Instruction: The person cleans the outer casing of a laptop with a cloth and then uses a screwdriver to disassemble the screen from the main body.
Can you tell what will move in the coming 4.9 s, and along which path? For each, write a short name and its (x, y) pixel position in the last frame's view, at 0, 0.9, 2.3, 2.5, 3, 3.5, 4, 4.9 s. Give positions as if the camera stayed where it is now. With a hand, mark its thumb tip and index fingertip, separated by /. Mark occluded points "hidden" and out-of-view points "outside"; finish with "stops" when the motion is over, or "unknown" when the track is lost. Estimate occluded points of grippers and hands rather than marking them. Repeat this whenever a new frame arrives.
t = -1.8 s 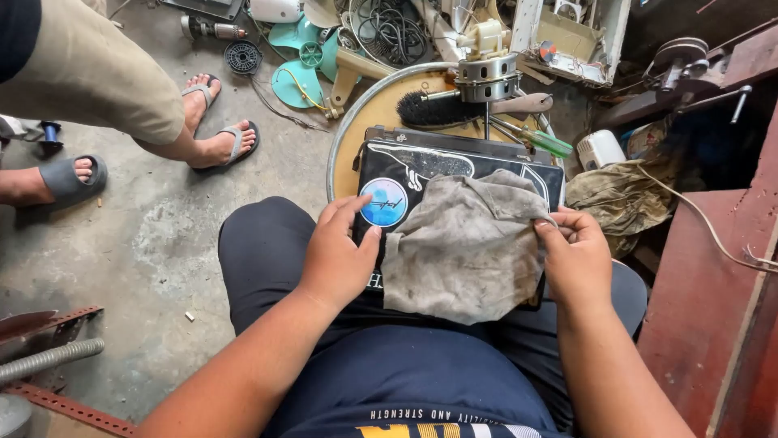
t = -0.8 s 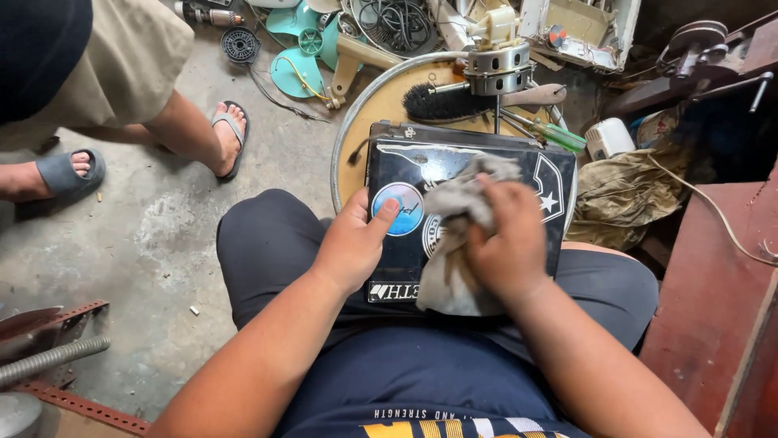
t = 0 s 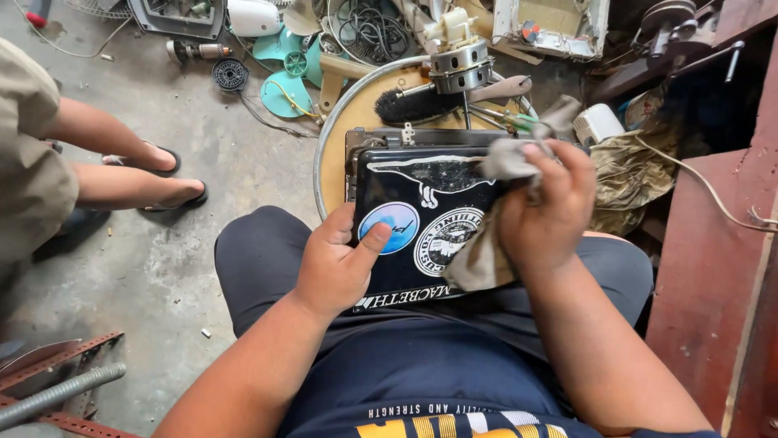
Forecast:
grey cleaning cloth: (504, 195) (531, 202) (545, 216) (449, 214) (545, 200) (523, 217) (472, 219) (609, 127)
black laptop screen lid with stickers: (456, 225) (447, 208) (461, 222) (470, 213) (444, 223) (461, 210) (454, 203) (462, 193)
left hand: (392, 223)/(390, 214) (372, 203)/(370, 206) (394, 233)/(391, 214) (396, 244)/(392, 220) (387, 230)/(386, 207) (387, 207)/(390, 205) (375, 204)/(378, 198) (375, 198)/(383, 176)
right hand: (528, 178)/(520, 147) (559, 178)/(559, 154) (554, 204)/(573, 167) (458, 240)/(460, 198) (560, 193)/(576, 162) (541, 201)/(542, 175) (488, 186)/(479, 169) (579, 131)/(606, 123)

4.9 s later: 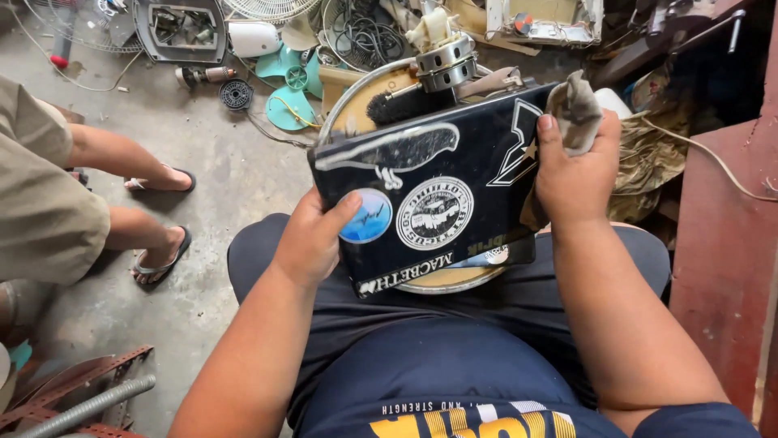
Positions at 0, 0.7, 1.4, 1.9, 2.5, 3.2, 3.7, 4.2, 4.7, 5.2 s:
grey cleaning cloth: (575, 116) (389, 216) (414, 193) (431, 182) (421, 213) (634, 183) (658, 186) hidden hidden hidden
black laptop screen lid with stickers: (438, 192) (488, 190) (504, 185) (497, 180) (500, 205) (479, 212) (465, 204) (447, 191) (436, 188) (446, 188)
left hand: (353, 203)/(361, 182) (383, 244)/(390, 214) (389, 239)/(387, 233) (394, 236)/(390, 220) (385, 250)/(390, 229) (395, 266)/(370, 268) (380, 269)/(383, 256) (365, 285)/(368, 268) (367, 248)/(391, 240) (337, 224)/(371, 205)
right hand: (546, 122)/(573, 112) (369, 238)/(361, 204) (394, 224)/(419, 173) (433, 192)/(435, 166) (411, 241)/(399, 206) (671, 222)/(690, 158) (701, 193)/(734, 154) (570, 170)/(556, 159) (524, 205)/(522, 186) (521, 207)/(524, 188)

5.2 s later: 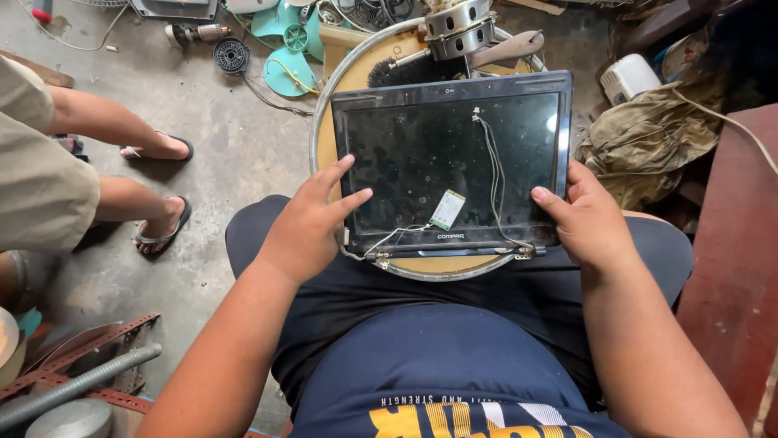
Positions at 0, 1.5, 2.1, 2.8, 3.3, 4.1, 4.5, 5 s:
black laptop screen lid with stickers: (452, 168) (444, 170) (446, 163) (447, 160) (448, 157) (447, 160) (445, 159) (439, 157)
left hand: (336, 207)/(371, 188) (361, 189)/(343, 154) (418, 253)/(415, 217) (403, 252)/(400, 225) (401, 252)/(404, 222) (398, 256)/(399, 232) (414, 254)/(403, 223) (501, 242)/(510, 218)
right hand: (535, 189)/(539, 168) (472, 182)/(482, 185) (577, 182)/(578, 173) (549, 242)/(548, 191) (545, 256)/(541, 233) (553, 257)/(547, 234) (547, 252)/(546, 228) (546, 253)/(541, 231)

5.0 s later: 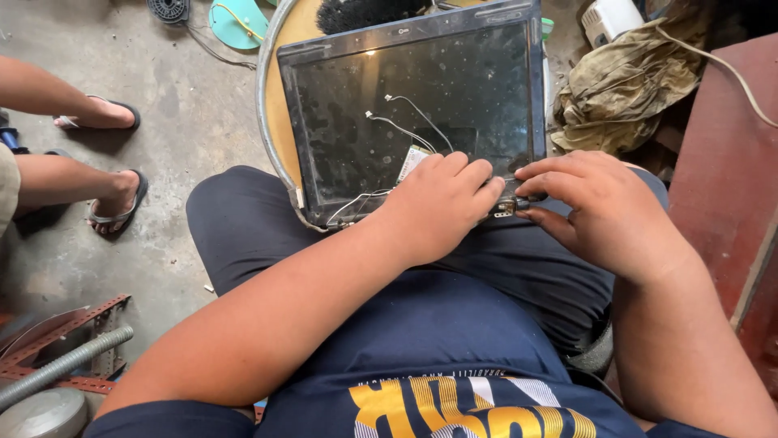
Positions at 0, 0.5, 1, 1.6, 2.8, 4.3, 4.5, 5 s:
black laptop screen lid with stickers: (413, 113) (409, 113) (406, 112) (403, 114) (415, 116) (422, 119) (427, 120) (429, 120)
left hand: (483, 207)/(493, 180) (484, 226)/(494, 207) (489, 222)/(486, 216) (482, 219)/(480, 212) (336, 237)/(329, 215) (331, 237)/(335, 233) (325, 228)/(335, 228) (337, 236)/(338, 228)
right hand: (532, 217)/(527, 194) (530, 219)/(526, 194) (520, 217)/(520, 193) (519, 217)/(520, 195) (397, 225)/(397, 194) (371, 252)/(355, 236) (361, 247)/(369, 243) (364, 243)/(375, 238)

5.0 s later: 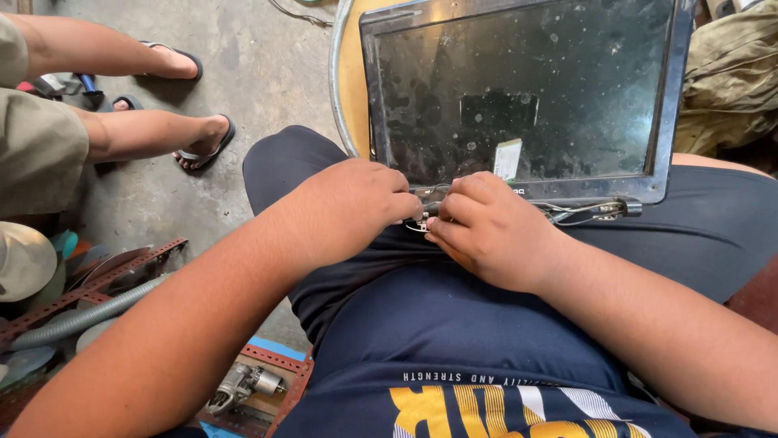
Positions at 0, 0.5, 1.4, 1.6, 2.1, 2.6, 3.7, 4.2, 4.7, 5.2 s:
black laptop screen lid with stickers: (520, 97) (514, 90) (520, 92) (521, 96) (490, 100) (459, 36) (469, 32) (514, 23) (673, 98) outside
red-handled screwdriver: hidden hidden hidden hidden hidden hidden (662, 21) (730, 18) outside outside
left hand: (398, 219)/(399, 209) (372, 185)/(363, 151) (384, 160)/(363, 169) (387, 155)/(365, 161) (368, 151)/(345, 153) (297, 126)/(240, 133) (302, 154)/(296, 150) (356, 166)/(334, 124) (451, 240)/(457, 207) (534, 179)/(567, 156)
right hand: (427, 229)/(440, 225) (425, 223)/(437, 219) (437, 235)/(432, 206) (551, 119)/(580, 79) (596, 112)/(643, 73) (676, 36)/(680, 16) (688, 41)/(702, 30) outside unknown

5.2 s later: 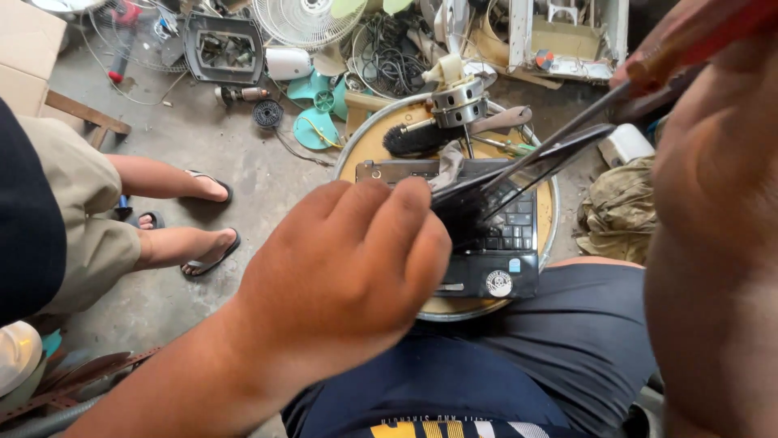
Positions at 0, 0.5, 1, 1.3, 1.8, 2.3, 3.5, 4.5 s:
black laptop screen lid with stickers: (498, 189) (494, 201) (482, 219) (481, 225) (476, 230) (469, 236) (461, 236) (455, 234)
red-handled screwdriver: (585, 141) (592, 102) (631, 132) (604, 129) (604, 148) (614, 160) (607, 181) (572, 191)
left hand: (421, 237)/(426, 222) (433, 236)/(434, 213) (437, 269)/(449, 252) (437, 275)/(444, 263) (430, 280)/(435, 274) (428, 286)/(433, 280) (434, 289)/(435, 276) (421, 276)/(427, 271)

